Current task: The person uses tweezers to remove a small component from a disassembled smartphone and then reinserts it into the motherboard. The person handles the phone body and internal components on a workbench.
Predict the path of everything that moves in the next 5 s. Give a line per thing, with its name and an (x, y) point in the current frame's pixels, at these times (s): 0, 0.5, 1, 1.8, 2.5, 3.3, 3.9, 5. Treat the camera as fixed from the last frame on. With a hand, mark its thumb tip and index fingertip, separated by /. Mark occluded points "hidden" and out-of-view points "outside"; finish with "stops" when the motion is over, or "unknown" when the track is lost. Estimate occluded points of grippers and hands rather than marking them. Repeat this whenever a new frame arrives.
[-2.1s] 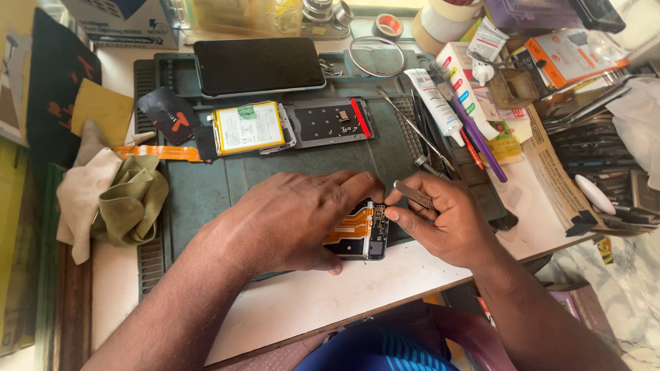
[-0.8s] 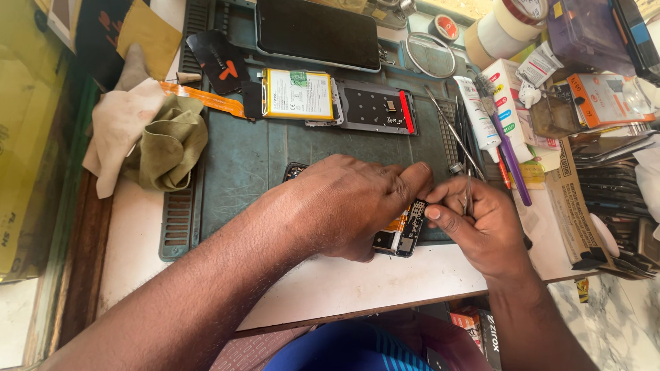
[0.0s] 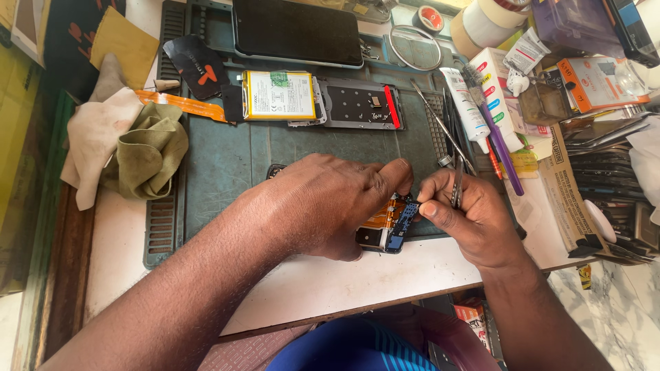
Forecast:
opened smartphone body with orange flex cable: (366, 218) (365, 220) (363, 218) (358, 217) (356, 218) (357, 216) (358, 218) (347, 208)
metal tweezers with perforated handle: (457, 188) (449, 184) (432, 179) (440, 206) (430, 207) (446, 215) (471, 302) (500, 222)
small dark circuit board: (403, 224) (403, 226) (398, 226) (392, 222) (394, 227) (402, 236) (416, 269) (446, 231)
left hand: (350, 248)/(397, 181) (350, 249)/(397, 182) (346, 250)/(386, 181) (344, 253)/(382, 184) (339, 255)/(383, 183) (341, 257)/(389, 184) (344, 260)/(389, 185) (342, 259)/(372, 171)
right hand: (426, 208)/(422, 199) (420, 217)/(423, 210) (408, 206)/(411, 205) (406, 223)/(401, 202) (400, 221)/(409, 230) (410, 230)/(419, 237) (431, 289)/(429, 268) (465, 228)/(471, 235)

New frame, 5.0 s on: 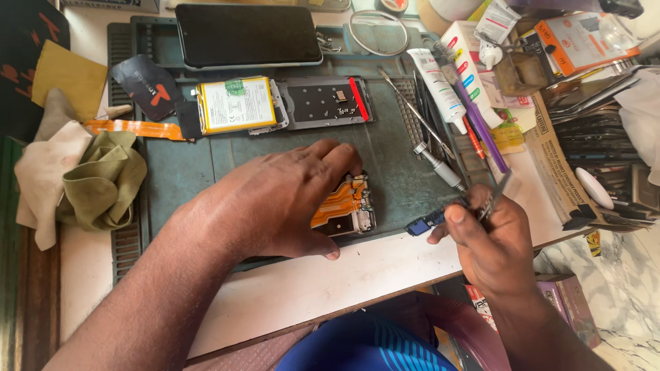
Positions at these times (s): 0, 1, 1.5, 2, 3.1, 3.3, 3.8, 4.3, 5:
opened smartphone body with orange flex cable: (322, 211) (303, 221) stops
metal tweezers with perforated handle: (492, 201) (483, 162) (386, 101) (390, 110) (404, 117) (410, 114) (394, 132) (390, 134) (385, 137)
small dark circuit board: (433, 218) (417, 170) (337, 121) (339, 130) (355, 124) (356, 122) (344, 133) (346, 133) (350, 144)
left hand: (333, 259)/(353, 167) (328, 202)/(328, 160) (330, 162)/(313, 134) (326, 160)/(311, 150) (335, 146)/(320, 138) (336, 143)/(322, 134) (331, 152)/(317, 141) (331, 153)/(316, 142) (340, 171)/(313, 168)
right hand: (457, 211)/(464, 217) (439, 162)/(441, 163) (354, 114)/(370, 119) (358, 127)/(368, 133) (372, 124)/(385, 126) (376, 122)/(386, 123) (365, 136)/(375, 128) (360, 138)/(371, 130) (364, 146)/(367, 138)

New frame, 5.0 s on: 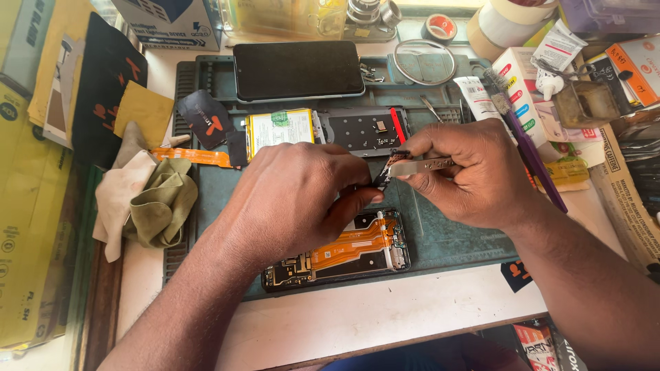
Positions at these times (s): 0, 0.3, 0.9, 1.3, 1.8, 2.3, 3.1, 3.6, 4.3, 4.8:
metal tweezers with perforated handle: (425, 166) (437, 155) (432, 186) (423, 186) (417, 183) (413, 182) (411, 175) (412, 169) (421, 250) (429, 258)
small dark circuit board: (388, 172) (394, 181) (435, 219) (432, 215) (431, 215) (428, 211) (425, 204) (424, 203) (420, 198) (420, 198)
left hand: (376, 199)/(350, 194) (382, 209)/(358, 206) (356, 183)/(339, 183) (343, 156)/(330, 156) (288, 92)/(279, 97) (301, 93)/(291, 105) (342, 153)/(324, 152) (343, 154)/(327, 153) (304, 225)/(282, 203) (305, 226)/(290, 194)
right hand: (402, 174)/(405, 166) (410, 176)/(426, 179) (428, 209)/(437, 205) (420, 209)/(434, 201) (411, 204)/(425, 193) (409, 199)/(419, 188) (408, 192)/(422, 177) (412, 185)/(421, 169) (420, 254)/(398, 249) (440, 262)/(407, 250)

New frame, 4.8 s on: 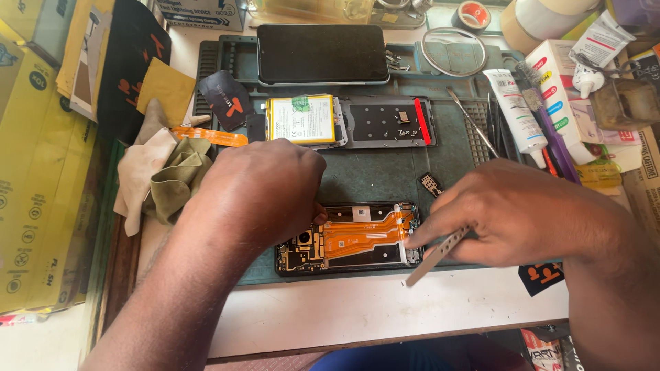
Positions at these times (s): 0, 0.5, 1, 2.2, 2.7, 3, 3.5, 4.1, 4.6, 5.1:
metal tweezers with perforated handle: (440, 254) (450, 163) (440, 161) (466, 117) hidden hidden hidden hidden hidden hidden
left hand: (317, 213)/(305, 180) (329, 205)/(310, 184) (331, 276)/(344, 196) (329, 278)/(344, 205) (326, 278)/(341, 203) (326, 283)/(338, 211) (342, 213)/(341, 203) (350, 205)/(347, 198) (346, 191)/(351, 189) (354, 184)/(356, 185)
right hand: (451, 258)/(419, 244) (435, 181)/(437, 177) (434, 179)/(437, 169) (457, 129)/(479, 131) (482, 129)/(513, 110) (437, 141)/(456, 129) (413, 211)/(400, 202) (408, 204)/(402, 204) (409, 200)/(402, 203) (404, 228)/(399, 216)

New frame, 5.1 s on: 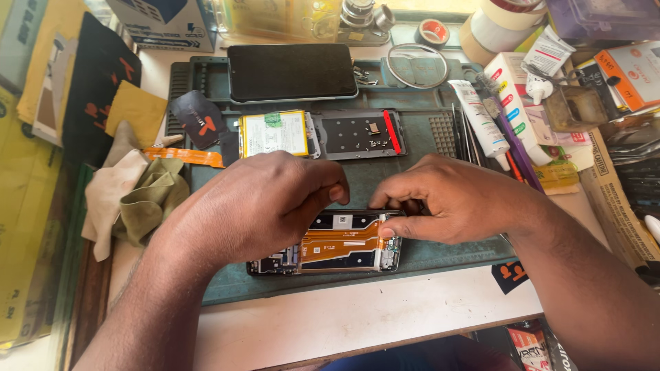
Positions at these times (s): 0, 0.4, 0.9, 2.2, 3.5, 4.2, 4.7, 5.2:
opened smartphone body with orange flex cable: (326, 243) (337, 209) (346, 156) (337, 165) (346, 169) (355, 160) (356, 157) (345, 169)
left hand: (331, 197)/(335, 197) (303, 131)/(329, 150) (307, 143)/(285, 127) (319, 169)/(327, 126) (317, 160)/(314, 112) (339, 164)/(335, 139) (349, 163)/(337, 140) (333, 171)/(326, 127)
right hand: (384, 237)/(379, 225) (412, 205)/(400, 183) (410, 172)/(403, 154) (379, 210)/(343, 152) (370, 233)/(335, 145) (370, 175)/(366, 147) (380, 167)/(382, 152) (366, 184)/(362, 170)

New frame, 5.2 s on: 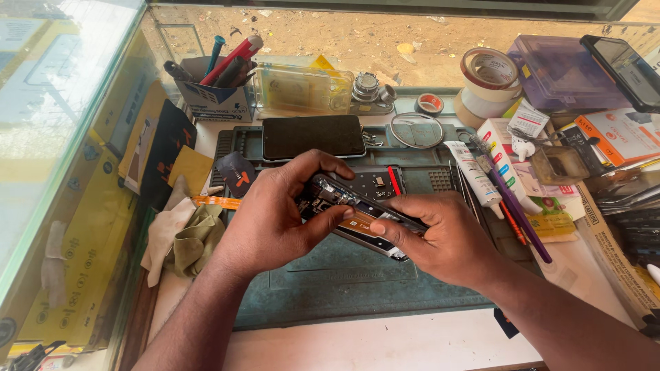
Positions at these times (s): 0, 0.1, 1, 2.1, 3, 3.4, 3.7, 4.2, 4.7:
opened smartphone body with orange flex cable: (358, 216) (356, 217) (349, 198) (321, 244) (312, 277) (311, 278) (315, 276) (317, 277) (310, 277)
small dark circuit board: hidden hidden (413, 244) (413, 244) (413, 244) (413, 244) (412, 246) (430, 176) (415, 178)
left hand: (346, 217)/(341, 180) (348, 212)/(344, 161) (342, 188)/(323, 144) (322, 202)/(306, 155) (344, 286)/(326, 245) (340, 291)/(322, 248) (342, 293)/(322, 249) (343, 298)/(321, 252) (338, 288)/(323, 248)
right hand: (377, 230)/(374, 218) (375, 236)/(368, 224) (378, 248)/(368, 216) (386, 246)/(348, 212) (455, 230)/(466, 220) (463, 218)/(483, 213) (414, 261)/(433, 245) (425, 194)/(446, 192) (474, 206)/(477, 202)

